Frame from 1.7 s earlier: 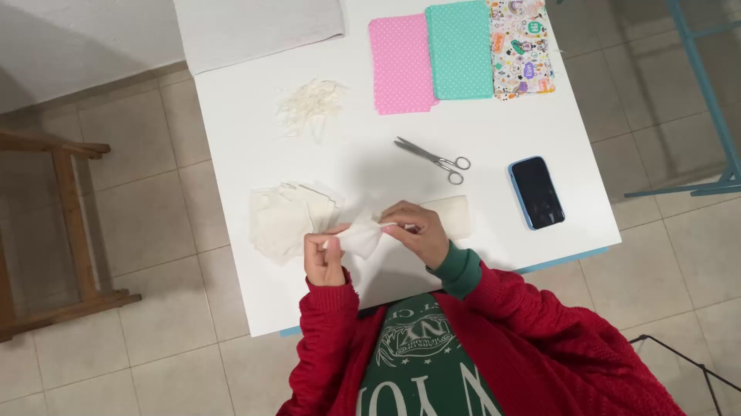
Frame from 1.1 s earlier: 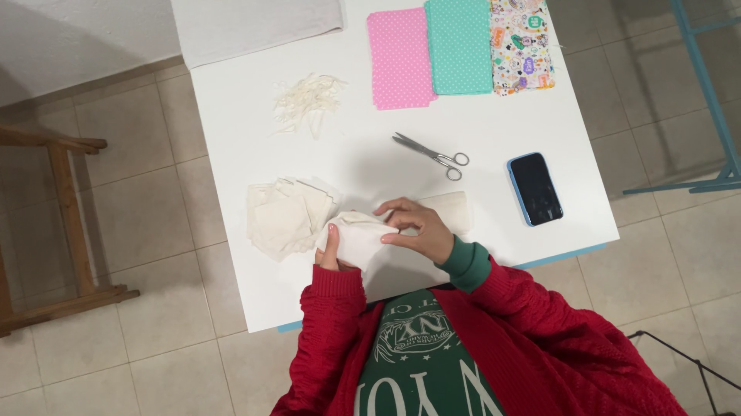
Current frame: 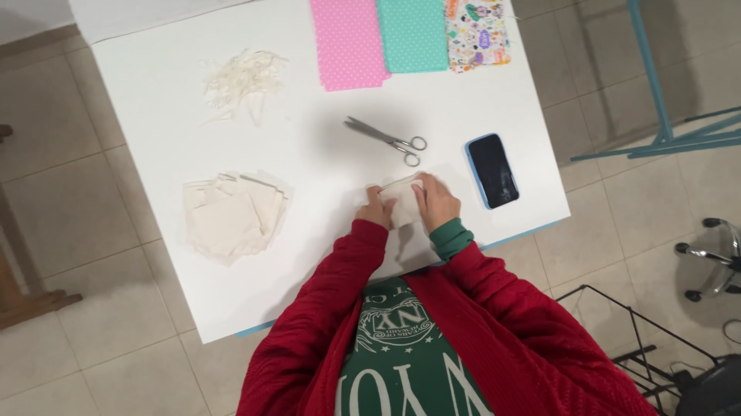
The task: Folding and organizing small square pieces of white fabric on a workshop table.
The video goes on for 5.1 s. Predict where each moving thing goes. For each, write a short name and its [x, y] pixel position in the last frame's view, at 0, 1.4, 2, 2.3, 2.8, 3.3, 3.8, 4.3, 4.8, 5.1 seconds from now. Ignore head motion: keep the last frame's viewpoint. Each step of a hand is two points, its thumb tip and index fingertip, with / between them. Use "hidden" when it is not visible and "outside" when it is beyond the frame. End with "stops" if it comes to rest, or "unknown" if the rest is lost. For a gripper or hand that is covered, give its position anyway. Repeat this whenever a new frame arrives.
small white fabric square: [403, 202] [396, 244] stops
small white fabric square: [225, 223] [268, 226] [268, 226] [266, 233] [280, 245] [309, 236] [306, 252] [308, 258] [311, 237] [303, 255]
left hand: [394, 198]/[380, 192] [262, 237]/[257, 227] [278, 225]/[244, 204] [268, 224]/[240, 210] [255, 237]/[258, 228] [295, 255]/[295, 251] [263, 260]/[281, 262] [262, 281]/[292, 253] [271, 262]/[260, 228] [297, 269]/[283, 264]
right hand: [411, 184]/[419, 175] [275, 229]/[275, 205] [269, 250]/[260, 243] [268, 256]/[271, 254] [286, 253]/[280, 229] [296, 229]/[292, 214] [337, 234]/[304, 265] [330, 223]/[354, 268] [337, 234]/[335, 227] [321, 246]/[298, 239]

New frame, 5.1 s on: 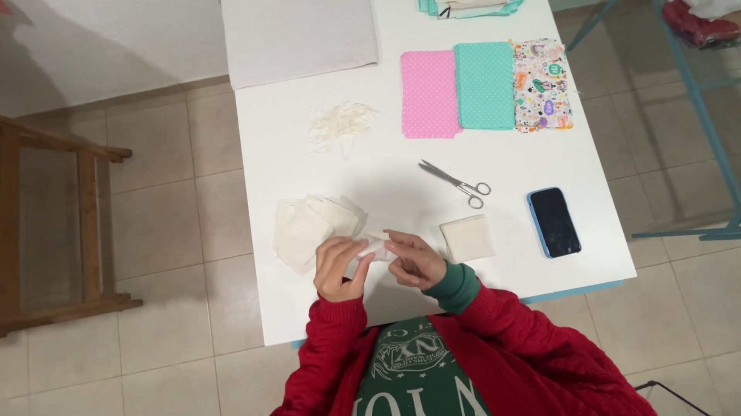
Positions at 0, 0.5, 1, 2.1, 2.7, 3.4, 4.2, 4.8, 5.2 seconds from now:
small white fabric square: [376, 248] [376, 246] [376, 253] [381, 262] [377, 265] [372, 266] [402, 249] [462, 224] [470, 223]
left hand: [378, 251]/[369, 243] [367, 252]/[360, 253] [355, 248]/[359, 239] [381, 259]/[377, 255] [364, 251]/[362, 245] [353, 249]/[354, 241] [374, 244]/[380, 242] [455, 226]/[442, 222] [460, 230]/[447, 222]
right hand: [393, 241]/[373, 234] [386, 239]/[385, 239] [395, 234]/[391, 234] [386, 248]/[389, 225] [387, 260]/[376, 229] [375, 262]/[385, 254] [411, 232]/[410, 221] [471, 211]/[483, 191] [488, 209]/[495, 204]

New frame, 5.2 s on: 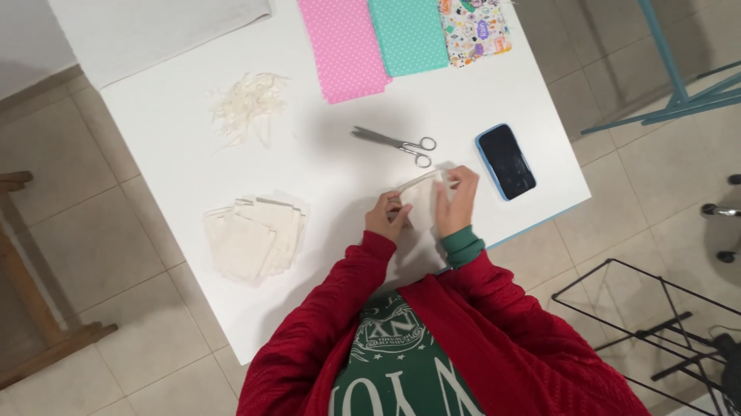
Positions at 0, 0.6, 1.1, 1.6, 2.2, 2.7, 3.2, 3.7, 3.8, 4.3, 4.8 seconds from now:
small white fabric square: [419, 203] [432, 207] [427, 208] [423, 203] [414, 207] [412, 217] stops
small white fabric square: [242, 246] [242, 246] [242, 246] [242, 246] [242, 246] [242, 246] [240, 245] [256, 244] [270, 251] [268, 252] [298, 300]
left hand: [412, 206]/[398, 197] [408, 213]/[407, 206] [415, 226]/[414, 207] [417, 220]/[403, 188] [420, 225]/[423, 208] [332, 228]/[333, 227] [260, 246]/[256, 245] [269, 250]/[267, 244] [278, 245]/[262, 240] [282, 238]/[267, 220] [297, 283]/[303, 268]
right hand: [435, 184]/[442, 175] [444, 191]/[450, 193] [449, 188]/[453, 173] [437, 180]/[449, 155] [420, 202]/[412, 181] [408, 218]/[408, 185] [354, 245]/[341, 224] [290, 237]/[291, 228] [289, 241]/[286, 237] [277, 272]/[264, 272] [308, 295]/[299, 275]

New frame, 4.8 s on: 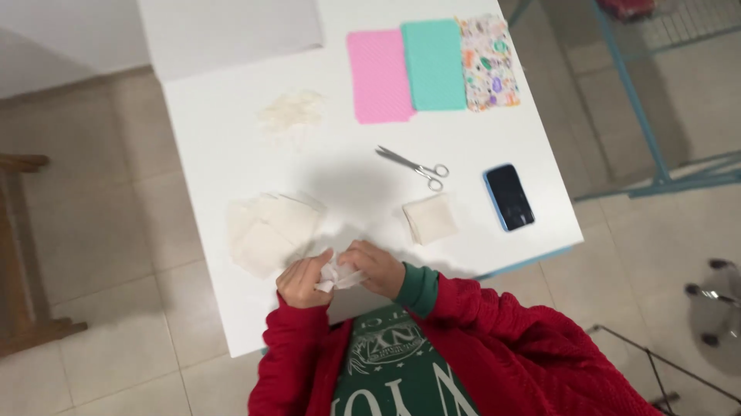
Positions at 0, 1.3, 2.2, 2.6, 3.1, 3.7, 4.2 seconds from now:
small white fabric square: [338, 273] [380, 269] [376, 271] [378, 270] [375, 245] [370, 262] [366, 265]
left hand: [333, 264]/[339, 254] [345, 277]/[369, 268] [342, 263]/[360, 305] [340, 266]/[370, 262] [346, 266]/[344, 243] [382, 272]/[372, 240] [348, 251]/[352, 248]
right hand: [343, 275]/[337, 256] [405, 236]/[405, 273] [401, 236]/[406, 269] [398, 243]/[392, 274] [401, 257]/[385, 242] [386, 257]/[386, 251] [379, 268]/[385, 257]

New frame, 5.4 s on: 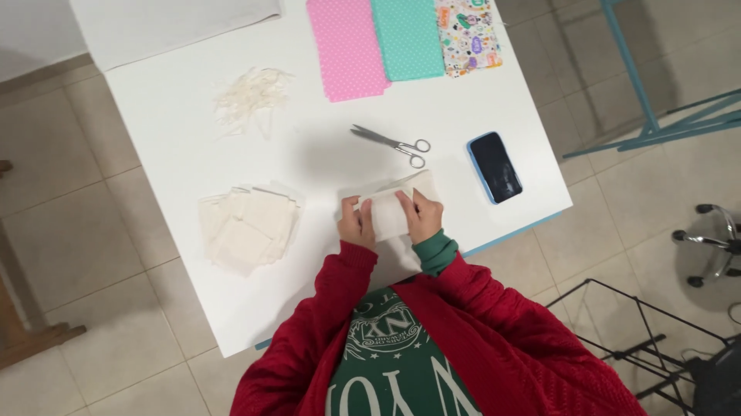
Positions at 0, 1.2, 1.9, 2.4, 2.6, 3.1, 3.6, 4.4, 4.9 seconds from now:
small white fabric square: [388, 214] [419, 202] stops
small white fabric square: [239, 246] [234, 242] [297, 246] [310, 241] [313, 246] [303, 257] [310, 246] [312, 254] [322, 258]
left hand: [365, 201]/[363, 201] [269, 246]/[260, 239] [282, 237]/[269, 237] [315, 239]/[319, 234] [308, 241]/[314, 236] [325, 243]/[304, 215] [320, 237]/[298, 222] [323, 239]/[305, 238] [319, 233]/[316, 232]
right hand: [398, 191]/[407, 207] [370, 218]/[380, 173] [322, 239]/[327, 231] [318, 255]/[329, 238] [324, 241]/[332, 235] [321, 245]/[318, 242] [328, 240]/[322, 236] [324, 258]/[320, 245] [339, 240]/[338, 236]

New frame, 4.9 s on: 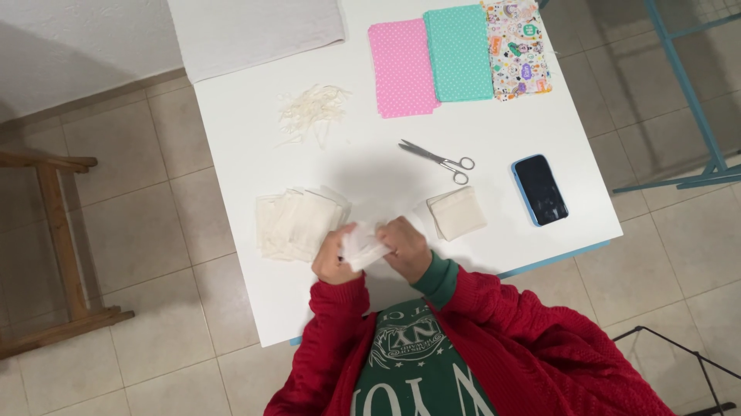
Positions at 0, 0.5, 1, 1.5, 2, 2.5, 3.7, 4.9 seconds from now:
small white fabric square: [365, 246] [385, 247] [377, 247] [373, 248] [373, 251] [373, 251] [364, 238] [357, 257]
left hand: [359, 230]/[356, 229] [371, 262]/[373, 266] [344, 239]/[375, 247] [344, 247]/[371, 242] [332, 237]/[341, 298] [340, 247]/[372, 250] [381, 251]/[351, 227] [328, 239]/[333, 235]
right hand: [377, 238]/[376, 235] [376, 234]/[379, 222] [397, 229]/[379, 257] [389, 220]/[407, 257] [404, 217]/[421, 262] [399, 226]/[394, 263] [378, 238]/[377, 234] [379, 240]/[374, 247]

